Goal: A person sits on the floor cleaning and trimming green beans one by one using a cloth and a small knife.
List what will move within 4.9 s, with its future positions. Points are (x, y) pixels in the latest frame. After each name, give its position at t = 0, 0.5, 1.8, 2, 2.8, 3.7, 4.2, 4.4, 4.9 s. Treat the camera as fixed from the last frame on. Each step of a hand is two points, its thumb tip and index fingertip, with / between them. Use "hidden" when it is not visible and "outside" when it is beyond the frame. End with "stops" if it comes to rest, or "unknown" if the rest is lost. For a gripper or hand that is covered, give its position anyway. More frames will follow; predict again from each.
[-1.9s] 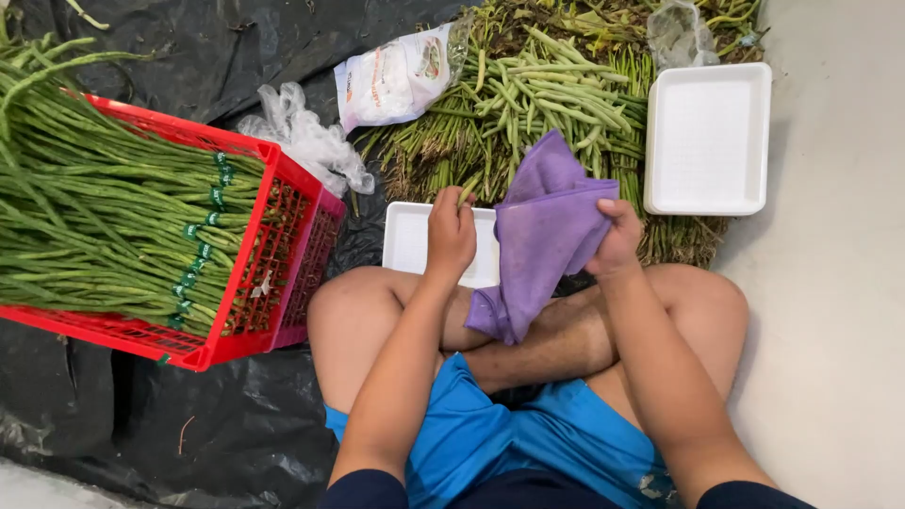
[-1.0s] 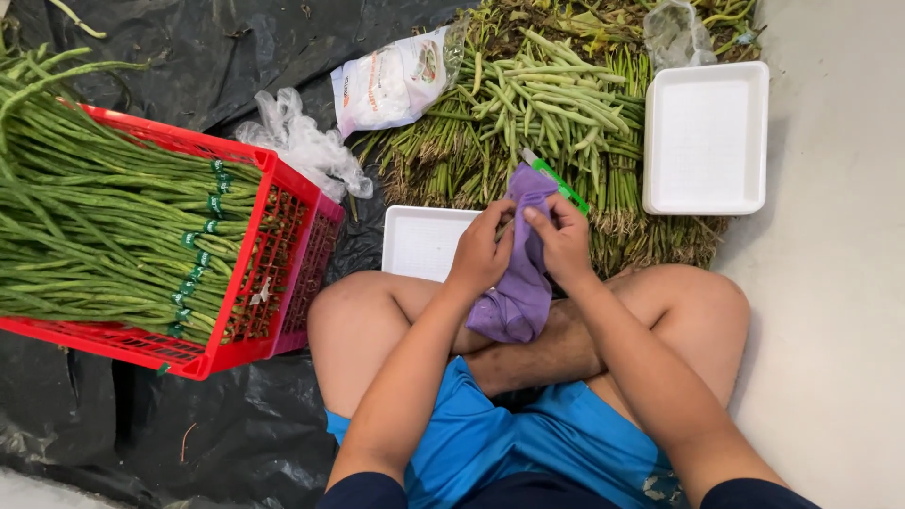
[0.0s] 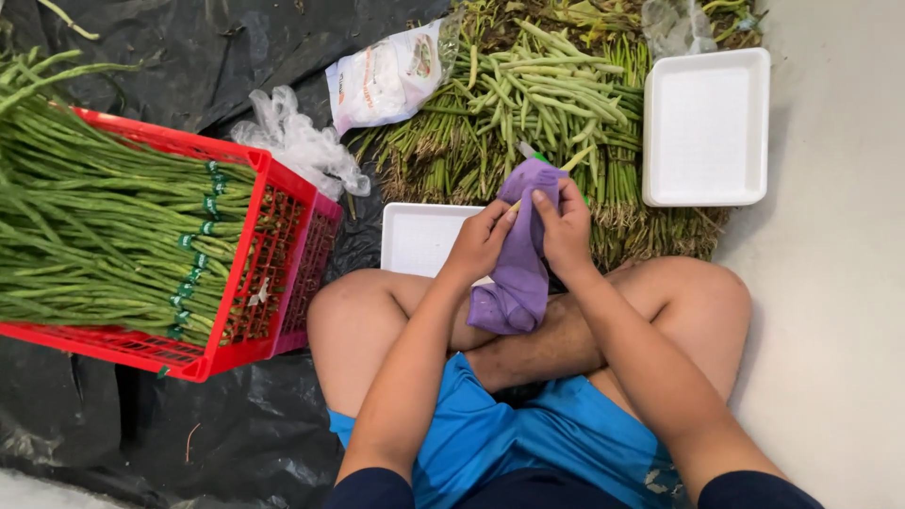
pale green bean: (532, 195) (542, 188) (529, 186) (540, 188) (547, 185) (534, 172) (549, 173) (544, 173) (540, 175)
left hand: (510, 216)/(520, 224) (521, 215)/(520, 224) (503, 223)/(509, 228) (509, 225)/(515, 238) (512, 227)/(515, 237) (501, 224)/(502, 239) (513, 228)/(514, 240) stops
right hand: (532, 190)/(537, 195) (535, 194)/(542, 184) (519, 205)/(527, 194) (538, 197)/(544, 188) (538, 193)/(548, 188) (509, 218)/(515, 209) (529, 209)/(537, 200) (521, 211)/(529, 203) (524, 215)/(531, 206)

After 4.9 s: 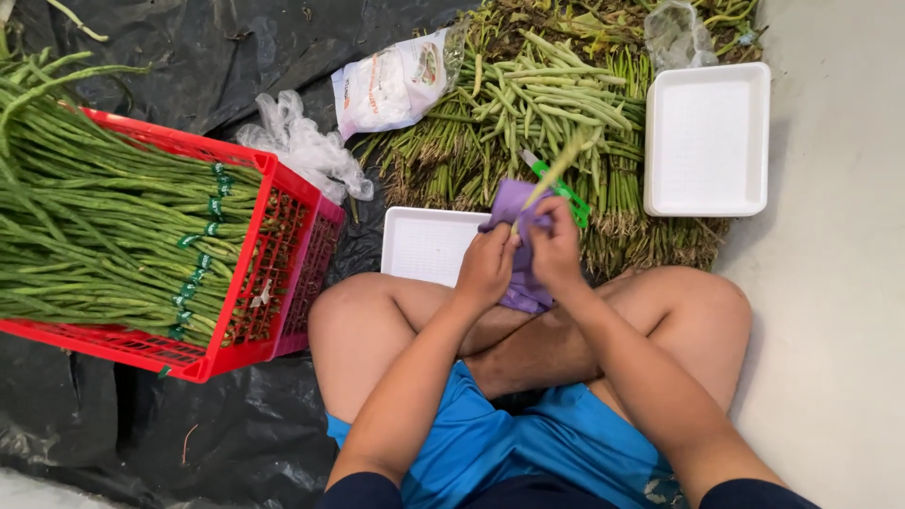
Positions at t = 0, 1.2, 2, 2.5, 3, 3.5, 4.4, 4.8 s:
pale green bean: (543, 184) (554, 186) (547, 181) (551, 183) (529, 180) (533, 177) (552, 187) (565, 191)
right hand: (526, 223)/(533, 214) (548, 200)/(567, 202) (533, 209)/(546, 205) (535, 209)/(551, 203) (509, 227)/(520, 190) (510, 232)/(508, 220) (515, 215)/(515, 222) (554, 197)/(547, 206)

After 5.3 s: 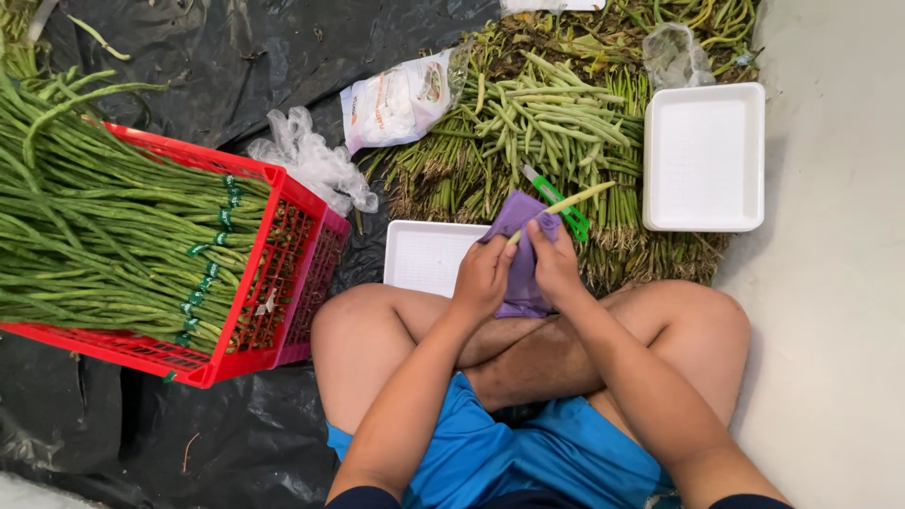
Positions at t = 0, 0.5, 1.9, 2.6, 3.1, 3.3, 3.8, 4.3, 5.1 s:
purple cloth: (523, 254) (528, 253) (541, 339) (524, 306) (525, 311) (531, 307) (525, 308) (518, 316) (517, 315)
pale green bean: (554, 209) (557, 213) (584, 282) (543, 233) (540, 235) (544, 238) (541, 235) (529, 235) (533, 234)
left hand: (512, 246)/(511, 264) (516, 248)/(513, 265) (521, 320)/(525, 347) (516, 274)/(521, 292) (518, 269)/(525, 285) (523, 271)/(528, 288) (517, 269)/(525, 288) (508, 270)/(516, 287) (510, 268)/(518, 286)
right hand: (531, 223)/(530, 225) (544, 220)/(540, 231) (573, 296)/(561, 285) (551, 226)/(546, 236) (546, 231)/(538, 237) (558, 228)/(549, 238) (546, 231)/(540, 233) (522, 242)/(516, 253) (525, 241)/(519, 255)

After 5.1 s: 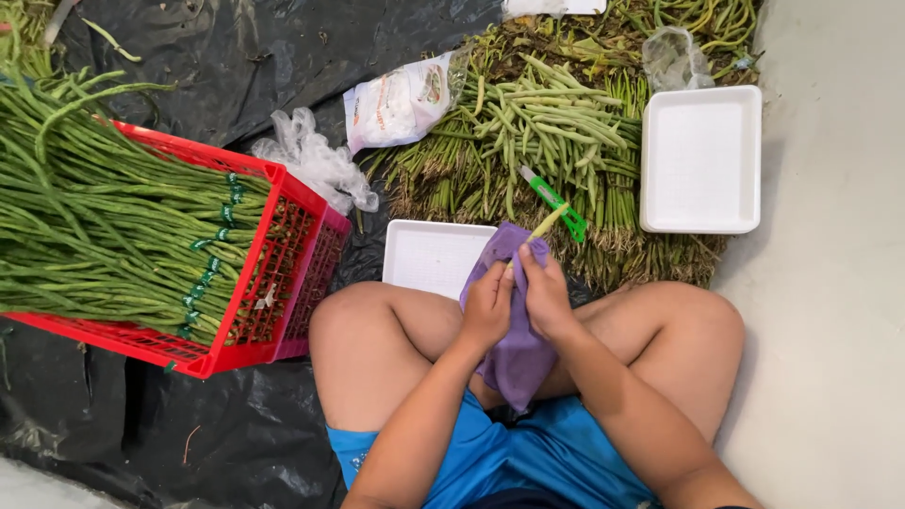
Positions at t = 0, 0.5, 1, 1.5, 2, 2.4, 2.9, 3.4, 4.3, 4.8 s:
purple cloth: (518, 317) (544, 281) (523, 305) (535, 291) (537, 289) (540, 283) (530, 290) (532, 290) (532, 294) (539, 286)
pale green bean: (533, 236) (543, 249) (536, 240) (536, 254) (540, 255) (543, 253) (540, 247) (539, 250) (545, 252) (548, 258)
left hand: (510, 270)/(518, 288) (513, 279)/(519, 297) (511, 271)/(520, 290) (516, 276)/(523, 295) (518, 277)/(526, 295) (517, 279)/(523, 297) (515, 276)/(522, 295) (512, 276)/(519, 294) (520, 277)/(525, 297) (527, 281)/(531, 299)
right hand: (526, 243)/(519, 257) (607, 207)/(596, 207) (538, 243)/(534, 248) (574, 228)/(563, 233) (585, 223)/(574, 222) (598, 218)/(586, 217) (566, 229)/(557, 231) (568, 234)/(557, 232) (569, 235)/(558, 234) (591, 222)/(587, 227)

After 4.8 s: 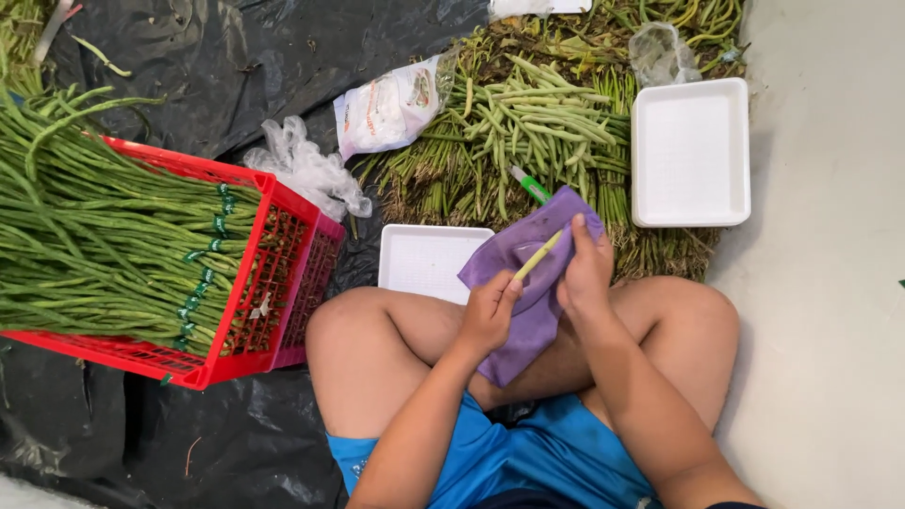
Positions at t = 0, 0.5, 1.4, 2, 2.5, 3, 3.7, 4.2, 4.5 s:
purple cloth: (533, 283) (521, 286) (532, 282) (528, 282) (528, 283) (529, 283) (525, 283) (518, 291) (515, 290)
pale green bean: (540, 254) (528, 240) (540, 252) (532, 249) (536, 249) (536, 249) (537, 246) (540, 252) (535, 245)
right hand: (582, 217)/(578, 221) (549, 233)/(538, 237) (584, 220)/(577, 221) (580, 223)/(565, 218) (584, 224)/(566, 216) (584, 227)/(569, 217) (589, 234)/(563, 216) (565, 241)/(547, 236) (544, 246)/(529, 248)

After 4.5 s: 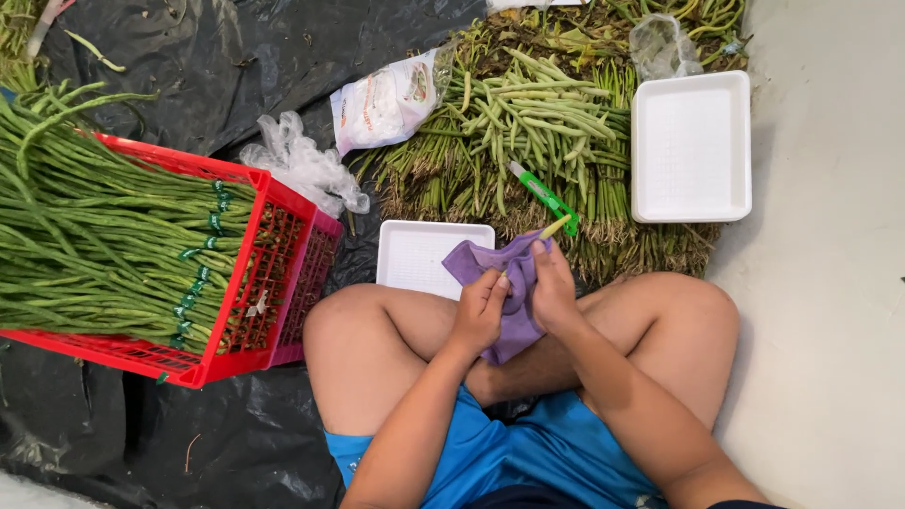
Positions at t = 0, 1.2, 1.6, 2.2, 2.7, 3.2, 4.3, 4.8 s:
pale green bean: (533, 243) (536, 247) (546, 247) (537, 246) (550, 244) (545, 246) (551, 240) (540, 237)
left hand: (504, 275)/(511, 295) (510, 276)/(517, 298) (522, 278)/(526, 296) (512, 279)/(515, 297) (524, 277)/(530, 294) (518, 279)/(525, 295) (513, 274)/(522, 295) (502, 273)/(509, 298)
right hand: (542, 244)/(528, 246) (540, 246)/(526, 254) (565, 232)/(552, 235) (536, 246)/(527, 260) (562, 236)/(545, 244) (564, 234)/(548, 242) (549, 244)/(535, 254) (522, 249)/(509, 260)

